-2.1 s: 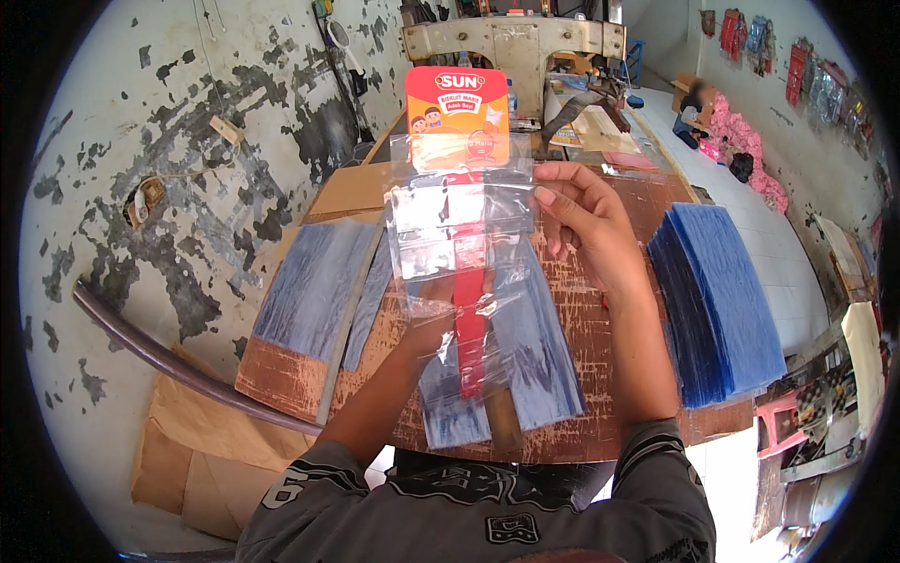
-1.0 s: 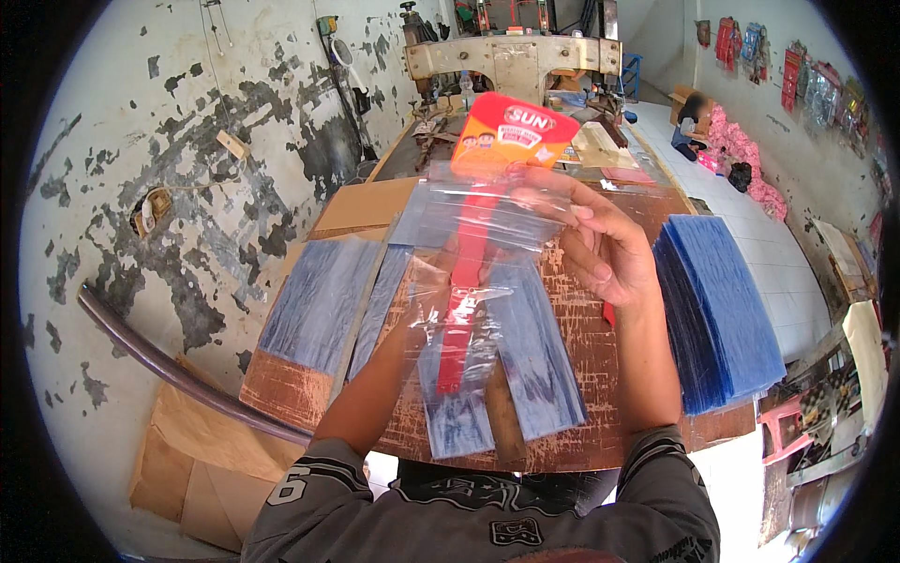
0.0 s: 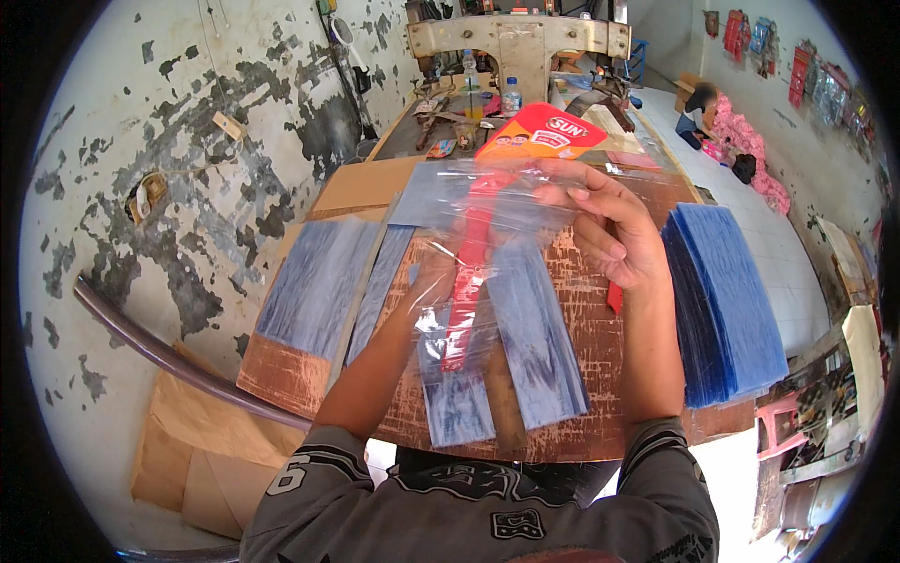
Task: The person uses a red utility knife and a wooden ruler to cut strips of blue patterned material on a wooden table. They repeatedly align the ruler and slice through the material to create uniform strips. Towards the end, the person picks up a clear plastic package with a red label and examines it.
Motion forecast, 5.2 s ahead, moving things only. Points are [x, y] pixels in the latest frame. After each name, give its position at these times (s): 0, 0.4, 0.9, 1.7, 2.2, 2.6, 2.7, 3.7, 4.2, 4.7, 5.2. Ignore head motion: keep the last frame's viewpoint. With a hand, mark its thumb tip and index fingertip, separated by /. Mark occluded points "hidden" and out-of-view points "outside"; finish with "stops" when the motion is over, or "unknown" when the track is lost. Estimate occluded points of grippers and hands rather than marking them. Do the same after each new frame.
clear plastic package with red strip and orange SUN label: [478, 218] [478, 218] [541, 200] [532, 197] [523, 200] [522, 198] [525, 200] [528, 198] [531, 202] [528, 202] [517, 218]
left hand: [467, 214]/[496, 226] [457, 223]/[487, 235] [417, 212]/[442, 211] [485, 230]/[466, 198] [478, 228]/[456, 196] [474, 226]/[458, 197] [472, 228]/[459, 200] [463, 227]/[458, 205] [453, 230]/[442, 213] [464, 227]/[463, 211] [473, 248]/[480, 247]
right hand: [586, 191]/[548, 167] [580, 186]/[554, 162] [603, 166]/[583, 136] [591, 172]/[578, 138] [579, 178]/[565, 143] [580, 179]/[565, 143] [581, 178]/[565, 142] [584, 174]/[567, 143] [587, 175]/[568, 143] [582, 176]/[564, 152] [576, 196]/[546, 160]

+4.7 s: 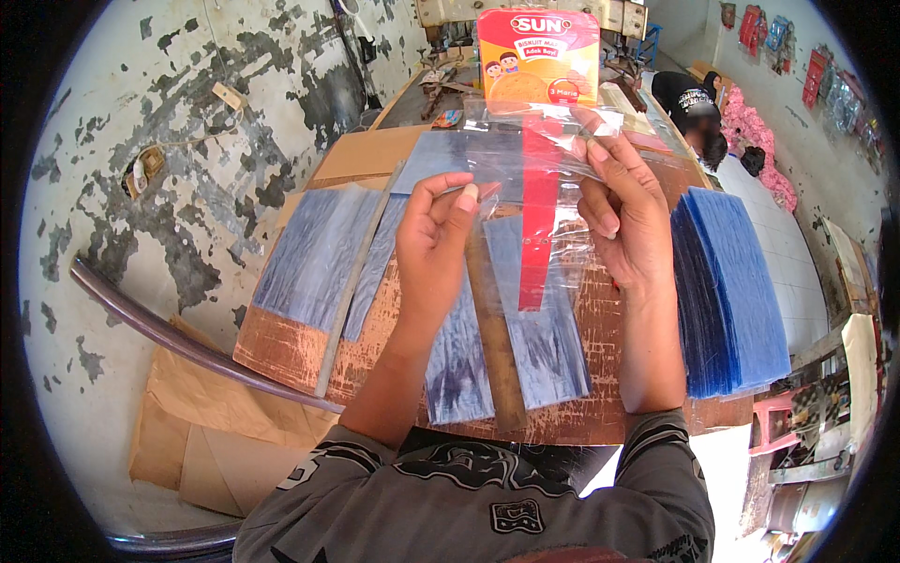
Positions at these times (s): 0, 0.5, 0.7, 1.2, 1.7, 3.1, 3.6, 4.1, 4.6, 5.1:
clear plastic package with red strip and orange SUN label: [540, 172] [528, 188] [537, 202] [544, 216] [552, 224] [530, 216] [541, 201] [545, 208] [539, 204] [476, 190]
left hand: [472, 195]/[470, 179] [480, 218]/[487, 218] [492, 248]/[493, 248] [498, 277]/[493, 275] [497, 280]/[496, 276] [474, 233]/[490, 218] [465, 211]/[484, 203] [432, 216]/[466, 203] [446, 239]/[501, 227] [424, 237]/[464, 216]
right hand: [599, 148]/[580, 122] [593, 168]/[561, 130] [609, 168]/[574, 122] [608, 175]/[577, 133] [634, 163]/[591, 140] [583, 205]/[560, 143] [586, 225]/[558, 207] [585, 270]/[572, 253] [576, 253]/[583, 248] [619, 185]/[602, 168]

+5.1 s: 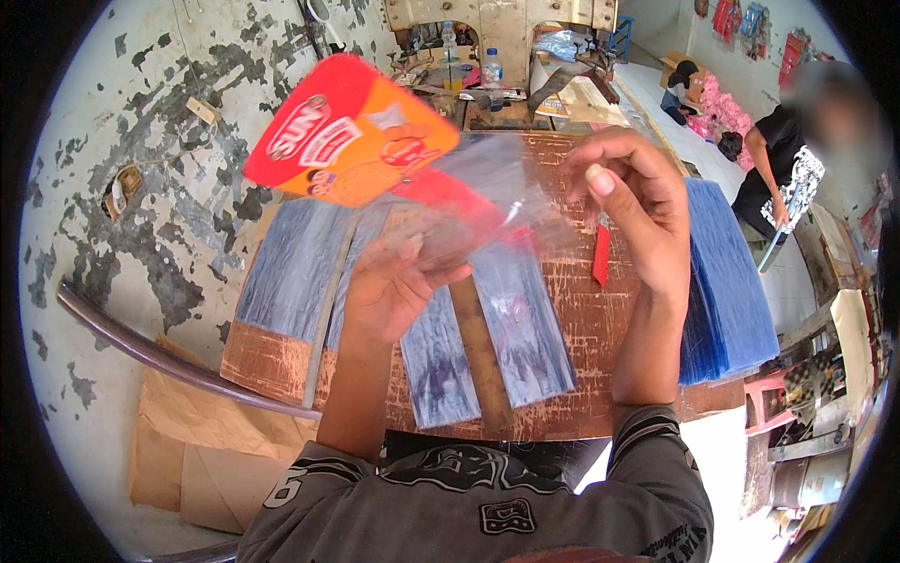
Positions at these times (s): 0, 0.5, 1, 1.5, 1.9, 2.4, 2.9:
clear plastic package with red strip and orange SUN label: [443, 193] [430, 194] [411, 191] [409, 195] [416, 186] [424, 180] [425, 186]
left hand: [394, 244]/[433, 220] [370, 242]/[407, 201] [358, 236]/[390, 189] [358, 240]/[389, 191] [356, 236]/[379, 199] [369, 223]/[402, 183] [365, 222]/[399, 181]
right hand: [584, 179]/[567, 163] [522, 248]/[511, 211] [536, 213]/[524, 166] [530, 215]/[518, 184] [524, 231]/[505, 203] [509, 240]/[496, 219] [516, 250]/[505, 242]

